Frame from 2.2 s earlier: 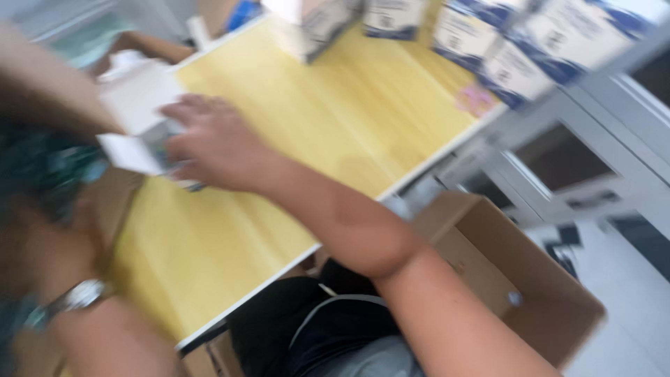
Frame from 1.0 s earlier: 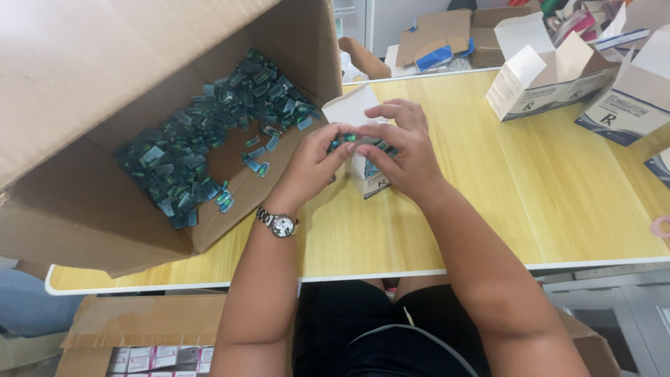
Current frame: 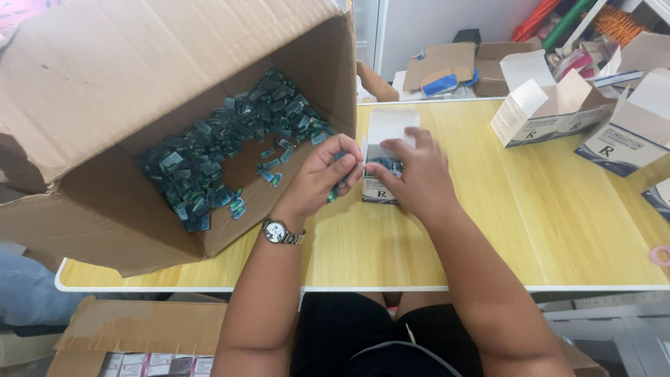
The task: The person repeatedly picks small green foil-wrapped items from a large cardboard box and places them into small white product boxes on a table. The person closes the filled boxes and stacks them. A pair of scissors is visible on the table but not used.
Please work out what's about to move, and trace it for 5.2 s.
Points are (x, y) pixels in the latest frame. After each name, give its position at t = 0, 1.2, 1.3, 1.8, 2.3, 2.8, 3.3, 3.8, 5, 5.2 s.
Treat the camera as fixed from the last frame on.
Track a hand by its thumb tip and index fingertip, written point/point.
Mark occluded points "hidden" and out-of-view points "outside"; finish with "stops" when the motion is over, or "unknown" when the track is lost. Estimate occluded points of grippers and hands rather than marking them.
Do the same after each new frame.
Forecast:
handful of green foil packets: (338, 178) (343, 197) (342, 192) (352, 177) (349, 171) (350, 174) (351, 178) (356, 178) hidden hidden
left hand: (351, 156)/(356, 159) (361, 171)/(380, 148) (356, 162)/(375, 149) (349, 140)/(365, 140) (348, 138)/(363, 142) (358, 148)/(378, 155) (334, 156)/(355, 123) (334, 155)/(363, 125) (380, 173)/(364, 135) (391, 186)/(367, 133)
right hand: (371, 168)/(387, 144) (377, 175)/(382, 168) (386, 164)/(396, 158) (356, 195)/(357, 186) (378, 167)/(402, 152) (380, 175)/(386, 167) (354, 199)/(356, 173) (358, 191)/(359, 175) (398, 196)/(416, 123) (396, 196)/(413, 116)

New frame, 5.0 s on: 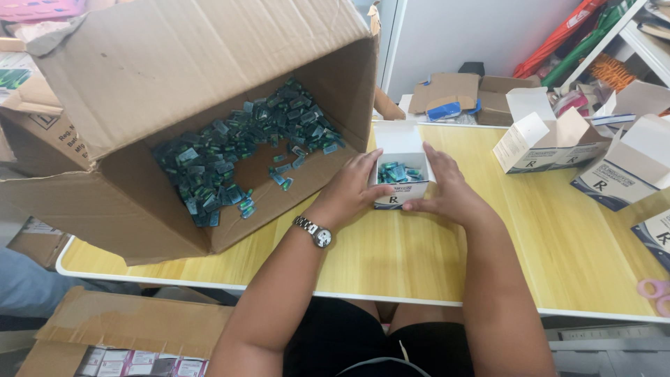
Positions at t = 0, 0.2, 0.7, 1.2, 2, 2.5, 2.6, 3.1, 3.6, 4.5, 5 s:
handful of green foil packets: hidden hidden hidden hidden (253, 137) (298, 141) (314, 145) (349, 167) (366, 179) stops
left hand: (391, 188)/(378, 151) (399, 202)/(380, 149) (361, 161)/(319, 119) (272, 190)/(218, 158) (269, 148)/(271, 136) (282, 117)/(293, 114) (303, 122)/(315, 119) (344, 139)/(363, 138) (366, 151)/(387, 157) (368, 151)/(381, 162) (369, 154)/(384, 155)
right hand: (404, 212)/(427, 144) (403, 212)/(426, 138) (402, 200)/(418, 149) (415, 177)/(436, 130) (461, 153)/(452, 134) (438, 157)/(444, 136) (421, 162)/(430, 143) (410, 160)/(411, 152) (400, 165)/(404, 162) (389, 164)/(390, 156) (400, 162)/(404, 147)

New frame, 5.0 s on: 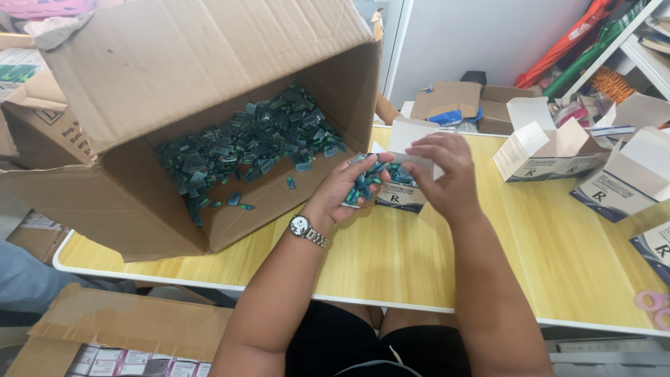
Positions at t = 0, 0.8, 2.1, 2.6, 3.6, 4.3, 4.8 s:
handful of green foil packets: (364, 183) (368, 185) (367, 184) (368, 185) (368, 187) (369, 207) (360, 186)
left hand: (372, 157)/(387, 159) (380, 159)/(392, 164) (374, 151)/(389, 155) (379, 157)/(392, 160) (383, 162)/(399, 162) (394, 192)/(402, 194) (368, 156)/(379, 160)
right hand: (403, 166)/(407, 151) (384, 181)/(387, 170) (406, 160)/(420, 148) (388, 173)/(389, 163) (408, 168)/(411, 160) (400, 180)/(402, 172) (379, 196)/(391, 171)

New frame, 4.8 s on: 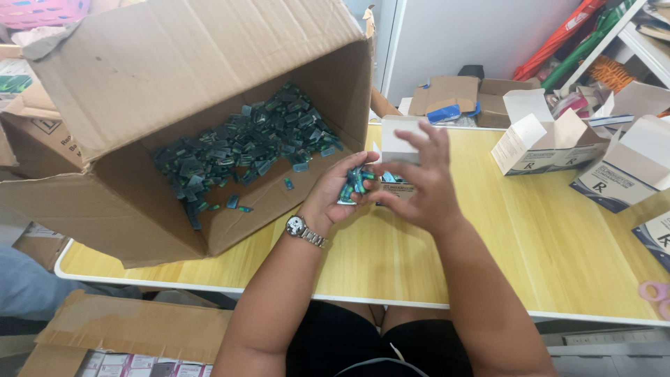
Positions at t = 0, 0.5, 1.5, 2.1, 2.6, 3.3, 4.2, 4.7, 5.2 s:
handful of green foil packets: (355, 184) (356, 185) (358, 188) (352, 185) (341, 180) (350, 184) (351, 182) (331, 167) (338, 169)
single green foil packet: hidden hidden (394, 168) (394, 243) hidden hidden hidden hidden hidden
left hand: (361, 154)/(373, 158) (362, 155)/(373, 160) (367, 156)/(379, 164) (360, 153)/(368, 161) (337, 150)/(342, 153) (349, 155)/(356, 158) (349, 154)/(356, 155) (319, 145)/(327, 143) (325, 148)/(336, 146)
right hand: (373, 194)/(384, 168) (386, 177)/(390, 176) (404, 167)/(408, 166) (393, 204)/(395, 195) (398, 169)/(400, 162) (356, 182)/(364, 162) (382, 162)/(383, 157) (378, 174)/(378, 159) (346, 192)/(345, 177)

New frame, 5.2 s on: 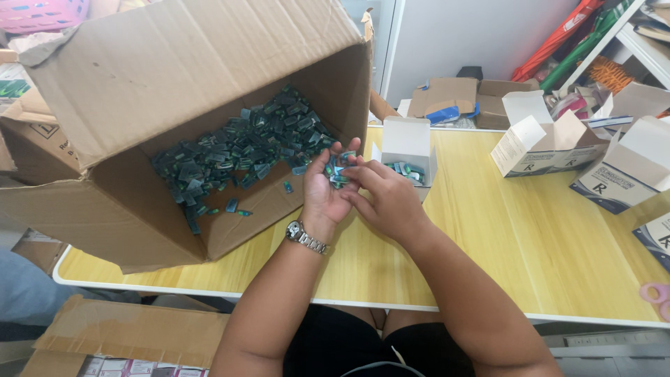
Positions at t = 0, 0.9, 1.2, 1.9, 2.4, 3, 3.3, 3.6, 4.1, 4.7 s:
handful of green foil packets: (338, 171) (346, 173) (348, 174) (349, 175) (359, 185) (361, 184) (356, 181) (345, 175) stops
left hand: (325, 150)/(336, 148) (333, 150)/(343, 151) (334, 153)/(348, 152) (337, 152)/(352, 152) (360, 162)/(376, 160) (358, 160)/(379, 158) (351, 155)/(370, 150) (339, 150)/(357, 145) (342, 150)/(365, 147) (335, 152)/(355, 148)
right hand: (346, 194)/(345, 179) (396, 158)/(398, 149) (376, 179)/(374, 162) (407, 153)/(408, 148) (370, 181)/(370, 172) (388, 166)/(388, 159) (404, 159)/(409, 147) (383, 176)/(383, 159) (375, 184)/(373, 172) (368, 184)/(375, 164)

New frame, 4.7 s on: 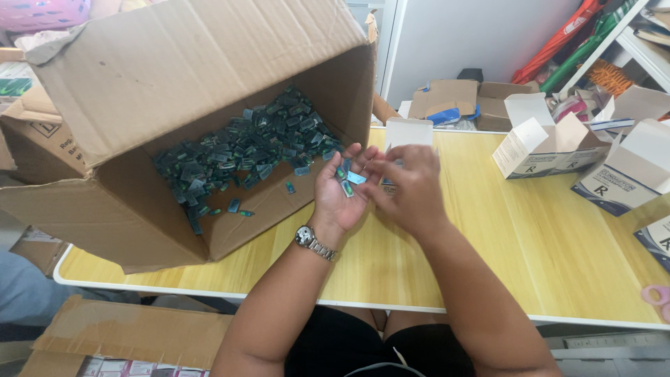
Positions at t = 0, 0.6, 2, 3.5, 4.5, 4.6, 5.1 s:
handful of green foil packets: (348, 178) (345, 179) (360, 199) hidden hidden hidden hidden
left hand: (335, 153)/(355, 149) (335, 154)/(357, 149) (346, 154)/(389, 158) (293, 144)/(291, 140) (345, 158)/(350, 160) (345, 159)/(348, 158) (352, 161)/(357, 164)
right hand: (369, 185)/(375, 165) (406, 160)/(413, 159) (386, 168)/(386, 157) (392, 168)/(397, 152) (356, 192)/(357, 187) (370, 181)/(370, 174) (355, 204)/(354, 195)

